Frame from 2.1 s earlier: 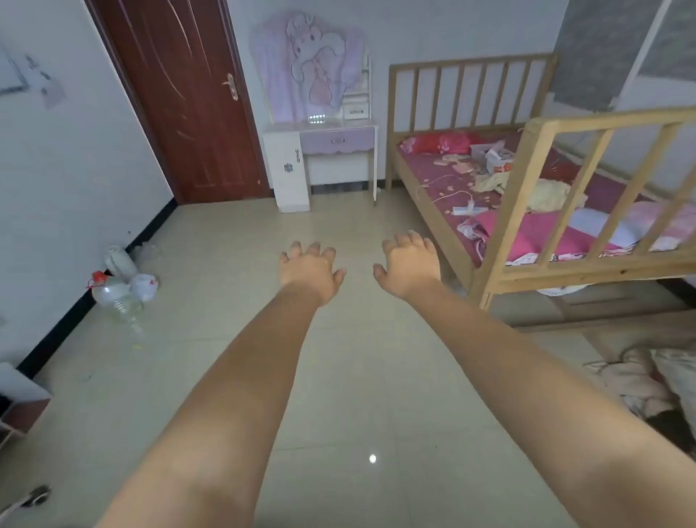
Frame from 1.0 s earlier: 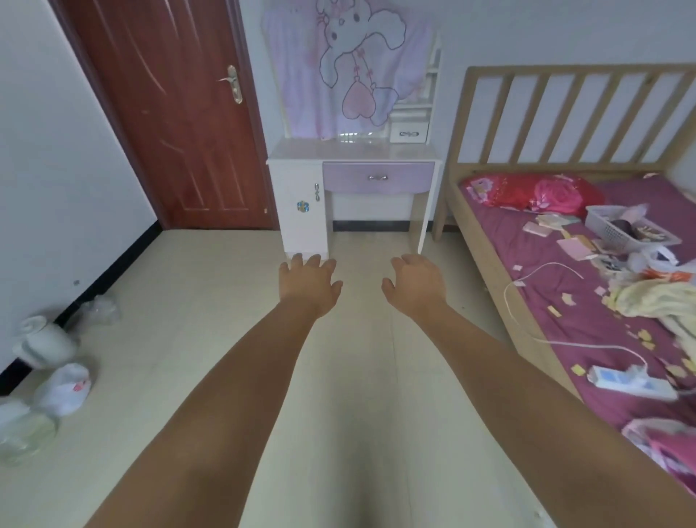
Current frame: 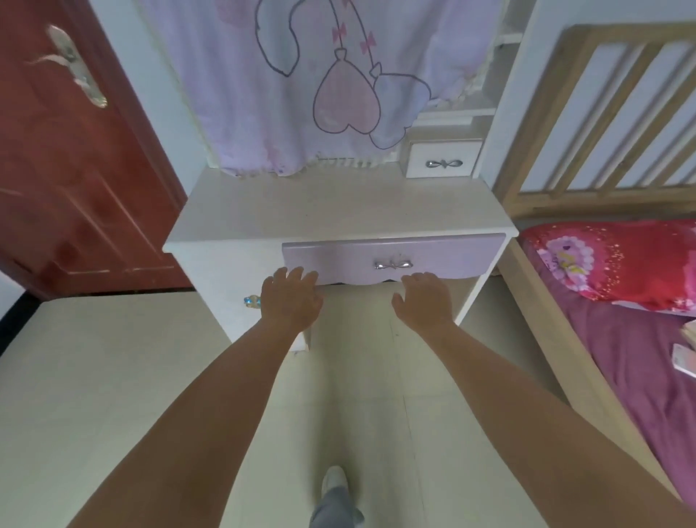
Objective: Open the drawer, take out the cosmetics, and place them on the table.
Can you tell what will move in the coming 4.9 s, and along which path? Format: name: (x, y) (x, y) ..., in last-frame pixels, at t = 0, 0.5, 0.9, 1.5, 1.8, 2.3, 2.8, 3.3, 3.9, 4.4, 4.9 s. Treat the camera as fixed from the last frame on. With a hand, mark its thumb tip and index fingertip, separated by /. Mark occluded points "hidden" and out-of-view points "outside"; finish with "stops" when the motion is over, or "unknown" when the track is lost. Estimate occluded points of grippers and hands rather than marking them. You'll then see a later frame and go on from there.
wooden drawer with lilac front: (393, 259) (393, 259) (396, 267) (400, 290) (401, 297) (410, 313) stops
brown rectangular foundation bottle with black cap: hidden hidden hidden (331, 256) (331, 256) (331, 256) (328, 273) (304, 246) (196, 220) (190, 217) (188, 224)
white rounded cosmetic bottle: hidden hidden hidden (353, 254) (353, 254) (353, 254) (349, 271) (340, 242) (223, 215) (220, 217) (221, 222)
left hand: (319, 288)/(314, 268) (332, 254)/(330, 245) (329, 252)/(329, 245) (321, 317)/(328, 298) (317, 326)/(331, 305) (332, 283)/(325, 290) (332, 283)/(321, 285) (303, 258)/(294, 257) (195, 221)/(184, 224) (201, 219)/(188, 218) (320, 276)/(312, 263)
right hand: (400, 289)/(406, 281) (373, 290)/(382, 275) (387, 296)/(387, 285) (416, 309)/(411, 292) (424, 308)/(416, 304) (374, 281)/(382, 281) (350, 286)/(352, 269) (337, 260)/(346, 245) (215, 221)/(232, 207) (216, 209)/(237, 209) (348, 288)/(354, 277)

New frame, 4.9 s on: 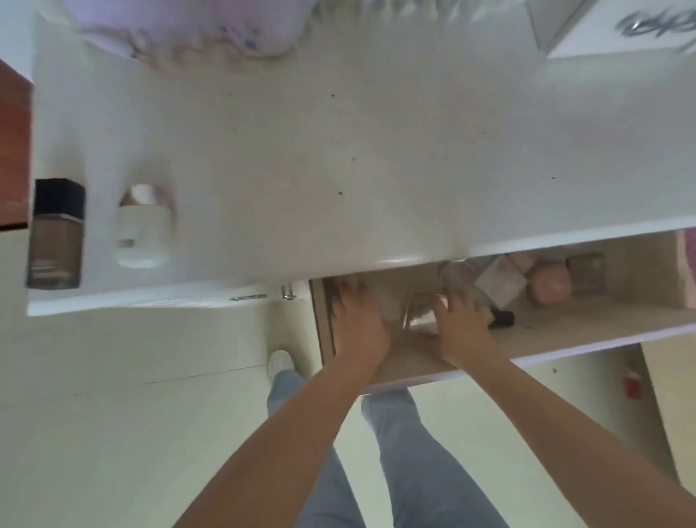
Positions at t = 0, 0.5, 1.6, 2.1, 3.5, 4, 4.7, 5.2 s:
peach cosmetic tube: (346, 292) (352, 293) (201, 219) (201, 238) stops
square silver compact: (422, 312) (418, 311) (266, 207) stops
beige foundation bottle with black cap: (489, 318) (489, 318) (489, 318) (489, 318) (404, 277) (336, 214) (323, 220) (323, 220)
clear pastel eyeshadow palette: (500, 281) (500, 281) (500, 281) (500, 281) (480, 282) (384, 206) stops
left hand: (378, 315)/(354, 278) (375, 307)/(339, 298) (227, 239)/(187, 230) (408, 327)/(415, 318) (416, 291)/(395, 282) (336, 209)/(316, 223) (482, 307)/(468, 299) (470, 289)/(442, 270)
right hand: (428, 331)/(431, 295) (434, 330)/(433, 301) (286, 243)/(284, 214) (484, 305)/(477, 308) (478, 313)/(475, 260) (390, 229)/(359, 181) (533, 298)/(535, 298) (532, 290)/(545, 269)

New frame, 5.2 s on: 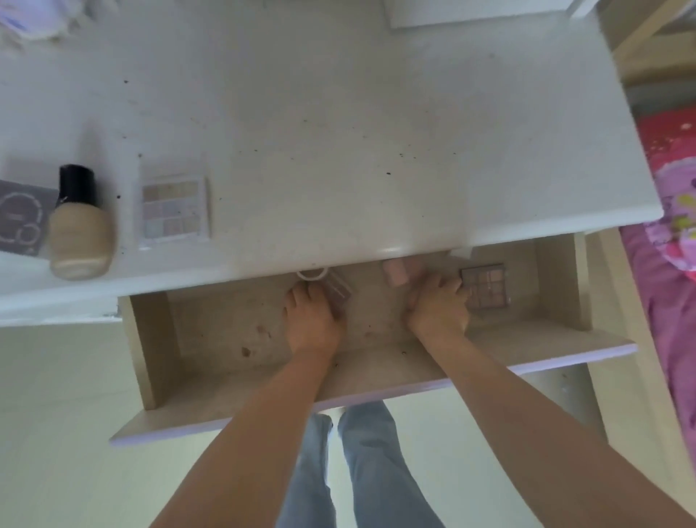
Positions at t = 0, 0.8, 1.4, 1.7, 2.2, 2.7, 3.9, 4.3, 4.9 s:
small square mauve eyeshadow palette: (329, 290) (255, 232) (253, 208) stops
rounded pink compact: (432, 296) (333, 204) (306, 188) (317, 198) stops
small round white cosmetic jar: (312, 273) (312, 273) (312, 273) (312, 273) (342, 333) (387, 268) (397, 194) stops
pink rectangular blush case: (402, 270) (402, 270) (402, 270) (399, 271) (394, 272) (463, 272) (445, 186) stops
dark-framed nine-pan eyeshadow palette: (484, 286) (484, 286) (484, 286) (484, 286) (484, 286) (484, 286) (484, 286) (480, 283) (556, 290)
left hand: (337, 303)/(310, 281) (266, 267)/(245, 226) (251, 235)/(251, 188) (317, 298)/(311, 267) (360, 338)/(332, 307) (416, 280)/(384, 229) (372, 208)/(367, 189) (404, 319)/(408, 299) (491, 295)/(454, 267)
right hand: (414, 306)/(435, 281) (321, 245)/(304, 148) (300, 227)/(277, 148) (371, 245)/(375, 236) (381, 270)/(413, 249) (439, 300)/(451, 251) (504, 227)/(507, 210) (461, 282)/(498, 264) (543, 312)/(552, 263)

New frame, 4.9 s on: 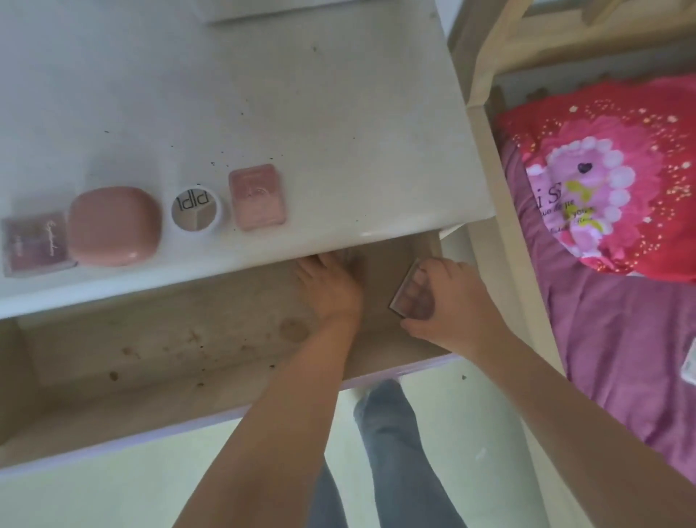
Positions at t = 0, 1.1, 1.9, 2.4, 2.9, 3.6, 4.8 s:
tiny clear square case: (346, 257) (330, 189) (323, 188) stops
dark-framed nine-pan eyeshadow palette: (414, 292) (426, 187) (406, 156) stops
black rectangular makeup case: hidden (245, 303) (245, 303) (232, 305) (221, 300) (194, 235) (231, 76)
clear false eyelash tray: hidden (336, 294) (336, 294) (327, 285) (311, 282) (391, 211) (353, 59)
left hand: (372, 297)/(333, 272) (345, 188)/(309, 171) (282, 308)/(272, 298) (254, 331)/(251, 307) (233, 331)/(204, 306) (206, 295)/(158, 227) (121, 189)/(138, 172)
right hand: (396, 317)/(410, 263) (411, 225)/(387, 159) (379, 285)/(378, 273) (305, 309)/(332, 265) (276, 318)/(317, 260) (366, 280)/(377, 180) (210, 175)/(242, 172)

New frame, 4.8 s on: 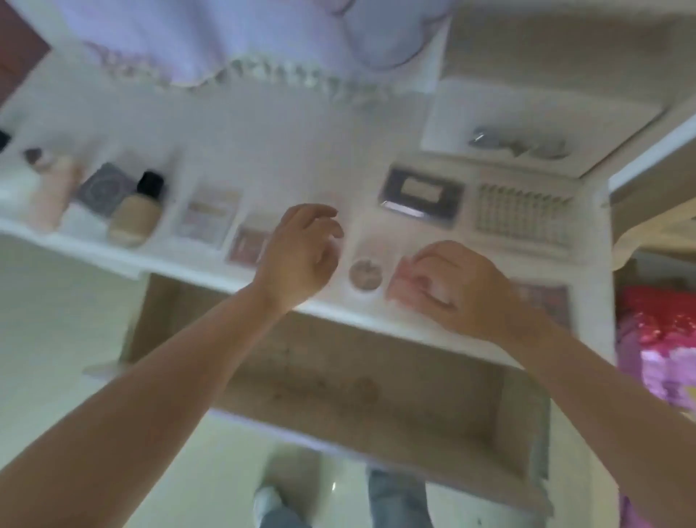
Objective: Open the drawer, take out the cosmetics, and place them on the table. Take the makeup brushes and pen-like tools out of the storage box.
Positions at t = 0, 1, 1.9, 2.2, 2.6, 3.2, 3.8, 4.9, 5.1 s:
wooden drawer with lilac front: (332, 392) (332, 392) (332, 392) (332, 392) (332, 392) (332, 392) (295, 393) (297, 349) (297, 349)
rose-gold contour palette: hidden (225, 335) (211, 367) (261, 258) (302, 174) (307, 192) stops
left hand: (330, 255)/(343, 246) (125, 372)/(123, 334) (108, 373)/(108, 334) (157, 311)/(156, 264) (203, 269)/(206, 249) (182, 413)/(179, 354) (163, 385)/(165, 327) (188, 339)/(186, 306) outside
right hand: (400, 277)/(414, 278) (218, 353)/(232, 312) (194, 408)/(212, 319) (237, 292)/(267, 198) (288, 205)/(299, 133) (244, 401)/(285, 346) (337, 433)/(349, 379) (256, 344)/(276, 287) (62, 412)/(46, 341)

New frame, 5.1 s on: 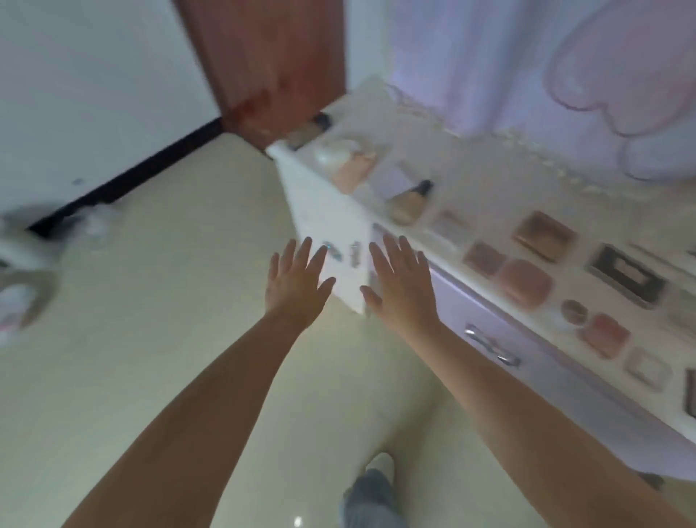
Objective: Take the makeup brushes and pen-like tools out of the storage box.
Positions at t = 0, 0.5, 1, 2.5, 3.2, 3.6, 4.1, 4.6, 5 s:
left hand: (330, 272)/(320, 237) outside unknown
right hand: (367, 302)/(377, 256) outside unknown

